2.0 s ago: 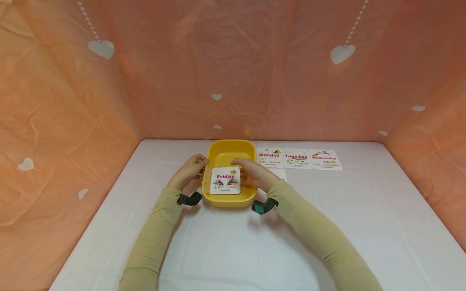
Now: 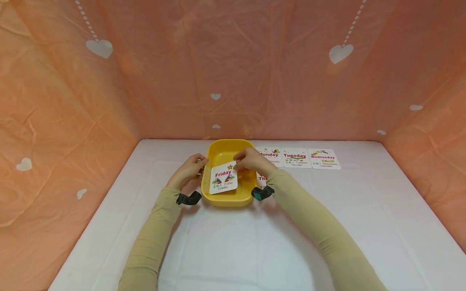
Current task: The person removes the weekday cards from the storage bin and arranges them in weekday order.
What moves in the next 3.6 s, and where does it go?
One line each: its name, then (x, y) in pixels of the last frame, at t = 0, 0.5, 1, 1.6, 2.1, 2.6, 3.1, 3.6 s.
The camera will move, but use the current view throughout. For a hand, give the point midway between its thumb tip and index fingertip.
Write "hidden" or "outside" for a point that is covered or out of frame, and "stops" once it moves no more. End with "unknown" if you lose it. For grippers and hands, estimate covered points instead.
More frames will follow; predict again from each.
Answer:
Friday flashcard: (224, 178) (223, 180) (223, 181) (224, 182) (224, 179) (225, 172) (226, 167) (226, 163)
right hand: (230, 164) (229, 168) (229, 170) (230, 171) (231, 169) (232, 165) (234, 160) (237, 156)

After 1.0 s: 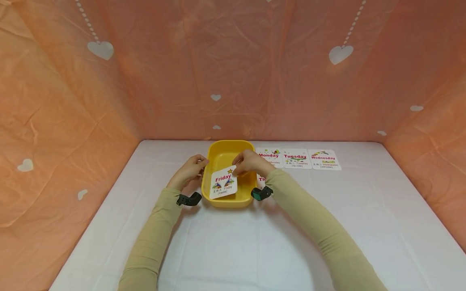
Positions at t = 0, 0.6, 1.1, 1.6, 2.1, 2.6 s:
Friday flashcard: (224, 182) (224, 182) (224, 180) (225, 173) (226, 168) (227, 164)
right hand: (230, 171) (230, 171) (231, 170) (233, 166) (234, 161) (237, 157)

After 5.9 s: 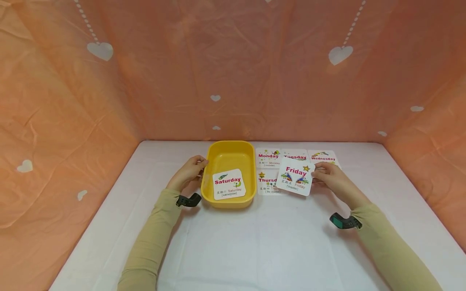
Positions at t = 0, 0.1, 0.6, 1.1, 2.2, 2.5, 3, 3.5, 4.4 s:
Friday flashcard: (296, 176) (299, 177) (307, 182) (307, 183) (305, 183) stops
right hand: (309, 171) (312, 173) (317, 175) (316, 176) (313, 176) (313, 177) (312, 178) (312, 179) (290, 155)

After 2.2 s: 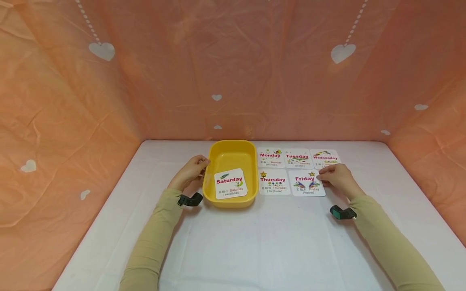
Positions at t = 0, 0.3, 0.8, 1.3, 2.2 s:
right hand: (315, 176) (315, 177) (314, 178) (314, 179) (292, 154)

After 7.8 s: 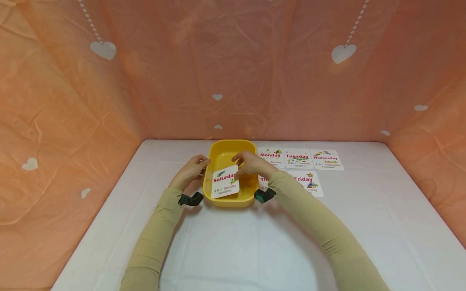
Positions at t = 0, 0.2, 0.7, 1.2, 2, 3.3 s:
Saturday flashcard: (226, 182) (225, 182) (226, 182) (226, 182) (224, 179) (229, 168)
right hand: (230, 170) (230, 170) (230, 171) (230, 172) (231, 169) (238, 158)

